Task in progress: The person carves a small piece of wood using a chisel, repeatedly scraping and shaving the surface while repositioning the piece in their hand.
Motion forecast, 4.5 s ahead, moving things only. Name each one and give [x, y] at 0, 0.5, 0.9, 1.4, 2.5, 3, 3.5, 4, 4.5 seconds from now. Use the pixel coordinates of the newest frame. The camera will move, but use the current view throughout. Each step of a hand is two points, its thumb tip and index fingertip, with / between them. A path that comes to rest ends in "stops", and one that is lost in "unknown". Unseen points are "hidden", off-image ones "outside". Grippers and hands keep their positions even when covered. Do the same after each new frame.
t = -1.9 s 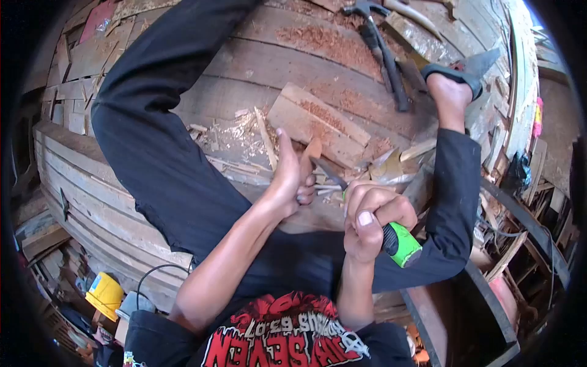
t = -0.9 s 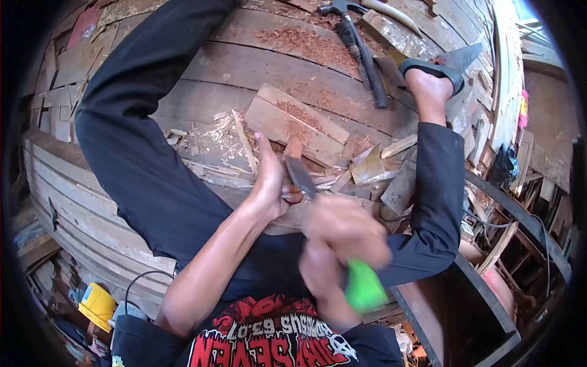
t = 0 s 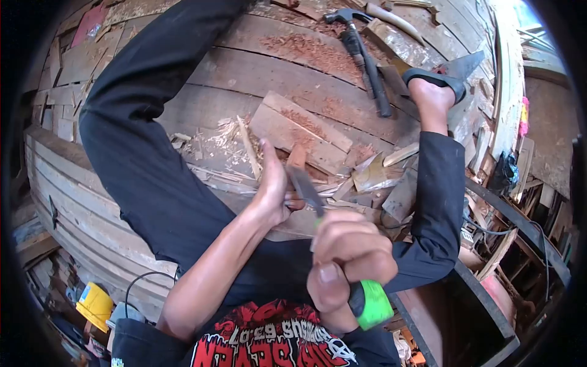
green-handled chisel: [338, 244] [335, 225] [325, 234] [308, 198] [399, 245] [377, 256] [405, 248] [363, 220] [328, 186]
left hand: [267, 139]/[297, 175] [264, 136]/[306, 175] [258, 134]/[294, 173] [259, 136]/[303, 152] [265, 140]/[302, 152] [265, 139]/[306, 162] [265, 138]/[304, 166] [285, 152]/[303, 164] [294, 160]/[307, 169]
right hand: [323, 267]/[340, 267] [312, 242]/[337, 254] [302, 249]/[329, 250] [298, 206]/[317, 218] [400, 271]/[403, 273] [385, 311]/[394, 300] [424, 284]/[433, 285] [332, 221]/[356, 226] [336, 178]/[342, 190]

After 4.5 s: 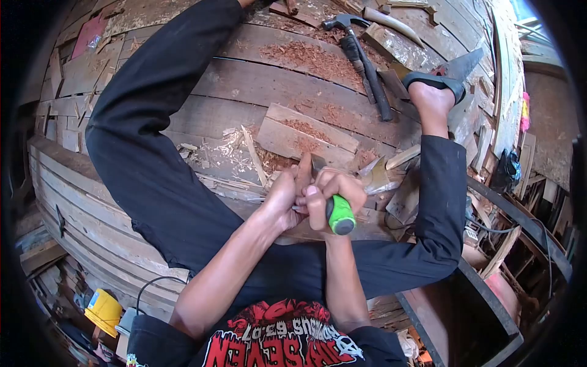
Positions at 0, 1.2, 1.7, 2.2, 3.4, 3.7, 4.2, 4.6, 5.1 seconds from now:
green-handled chisel: [331, 196] [376, 201] [384, 209] [331, 188] [375, 198] [411, 199] [358, 193] [351, 195] [392, 200]
left hand: [299, 168]/[312, 177] [299, 167]/[313, 176] [303, 164]/[313, 177] [302, 165]/[313, 174] [304, 166]/[312, 174] [308, 168]/[316, 175] [309, 166]/[316, 171] [309, 154]/[311, 168] [309, 166]/[314, 171]
right hand: [338, 189]/[344, 199] [370, 216]/[386, 224] [387, 222]/[395, 224] [315, 182]/[331, 192] [377, 184]/[380, 193] [427, 192]/[426, 204] [359, 172]/[363, 193] [353, 181]/[355, 196] [411, 191]/[405, 206]

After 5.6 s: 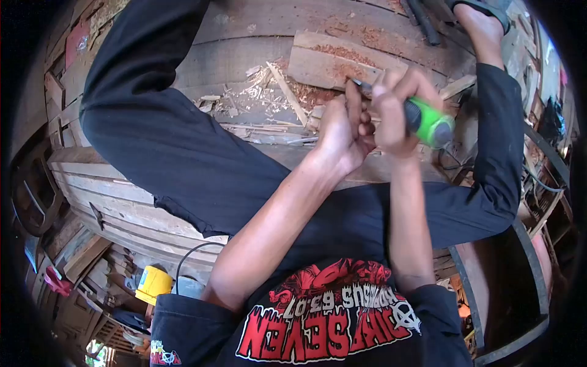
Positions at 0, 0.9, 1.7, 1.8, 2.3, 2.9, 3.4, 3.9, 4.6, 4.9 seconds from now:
green-handled chisel: [402, 106] [537, 196] [409, 116] [399, 121] [467, 126] [533, 187] [538, 158] [482, 131] [506, 155] [549, 187]
small tapered reddish wood piece: [353, 106] [353, 97] [364, 52] [359, 53] [360, 84] [368, 88] [362, 82] [355, 80] [357, 84] [366, 87]
left hand: [353, 93]/[366, 102] [367, 114]/[350, 95] [362, 81]/[356, 63] [357, 82]/[355, 69] [353, 100]/[363, 108] [360, 87]/[370, 107] [353, 78]/[357, 83] [344, 76]/[357, 83] [361, 84]/[363, 84] [365, 89]/[366, 84]
right hand: [392, 85]/[400, 103] [569, 213]/[551, 219] [410, 74]/[406, 80] [394, 82]/[395, 82] [471, 89]/[465, 116] [541, 175]/[526, 193] [545, 146]/[535, 162] [478, 115]/[473, 131] [510, 150]/[506, 168] [565, 218]/[554, 218]

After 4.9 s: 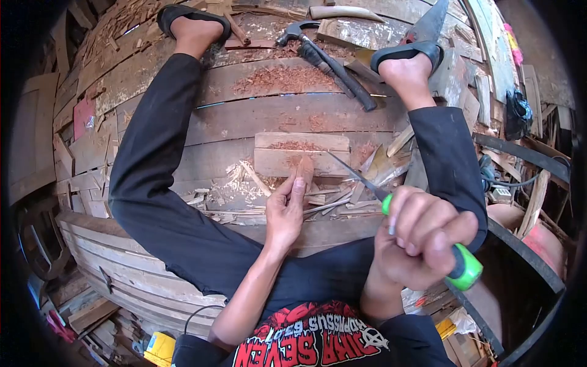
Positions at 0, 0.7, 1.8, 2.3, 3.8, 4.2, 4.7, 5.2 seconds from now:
green-handled chisel: [409, 222] [379, 206] [395, 212] [380, 212] [380, 183] [388, 166] [364, 175] [364, 165]
left hand: [299, 180]/[305, 173] [295, 175]/[298, 169] [297, 178]/[300, 174] [300, 177]/[298, 171] [314, 183]/[301, 168] [313, 184]/[301, 165] [314, 187]/[301, 171] [318, 191]/[305, 173]
right hand: [438, 239]/[436, 241] [384, 209]/[393, 218] [414, 216]/[420, 226] [379, 215]/[388, 220] [399, 189]/[408, 194] [414, 172]/[426, 175] [362, 167]/[373, 174] [364, 147]/[375, 159]

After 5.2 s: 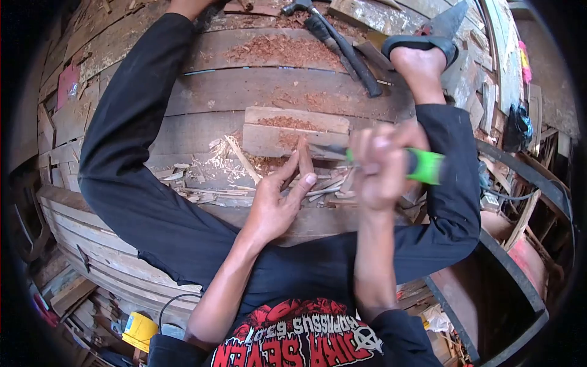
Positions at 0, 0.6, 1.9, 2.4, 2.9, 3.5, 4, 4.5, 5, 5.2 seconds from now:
green-handled chisel: [378, 159] [372, 182] [350, 164] [393, 199] [393, 180] [402, 189] [344, 167] [397, 179] [385, 176] [381, 175]
left hand: [314, 180]/[299, 157] [309, 168]/[298, 150] [312, 174]/[299, 154] [309, 176]/[296, 158] [303, 162]/[296, 152] [304, 162]/[299, 152] [303, 160]/[296, 150] [308, 173]/[295, 159] [309, 187]/[302, 167] [302, 174]/[291, 165]
right hand: [381, 138]/[391, 153] [375, 171]/[386, 179] [351, 148]/[355, 158] [400, 192]/[402, 206] [410, 161]/[412, 175] [414, 178]/[421, 194] [341, 151]/[344, 156] [427, 177]/[429, 190] [391, 144]/[395, 158] [383, 141]/[385, 154]

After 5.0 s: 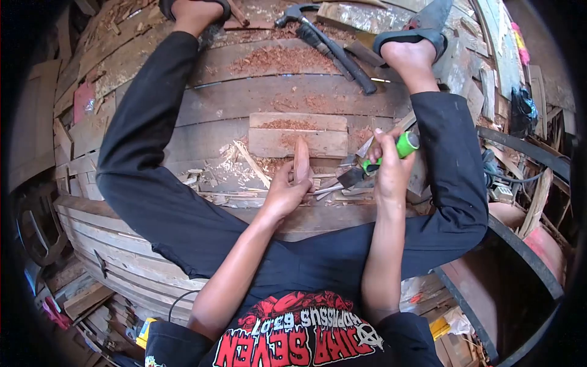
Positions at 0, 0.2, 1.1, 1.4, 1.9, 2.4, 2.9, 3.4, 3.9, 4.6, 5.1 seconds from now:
green-handled chisel: [378, 162] [374, 162] [337, 174] [334, 163] [346, 170] stops
small tapered reddish wood piece: [301, 162] [296, 159] [226, 140] [240, 137] [271, 148] [271, 153] [293, 158] [287, 133] [281, 167] [283, 143] [300, 131]
left hand: [311, 181]/[305, 165] [303, 170]/[293, 162] [245, 153]/[236, 125] [252, 136]/[250, 110] [266, 113]/[276, 120] [242, 62]/[258, 88] [287, 80]/[297, 98] [249, 78]/[272, 91] [184, 53]/[197, 60] [271, 128]/[277, 126] [263, 133]/[267, 135]
right hand: [379, 130]/[384, 143] [371, 129]/[376, 141] [330, 143]/[334, 141] [338, 138]/[350, 133] [315, 146]/[333, 121] [280, 159]/[268, 176] [337, 134]/[276, 135] [301, 128]/[276, 122] [297, 171]/[295, 166] [293, 150]/[287, 143] [337, 120]/[328, 117]

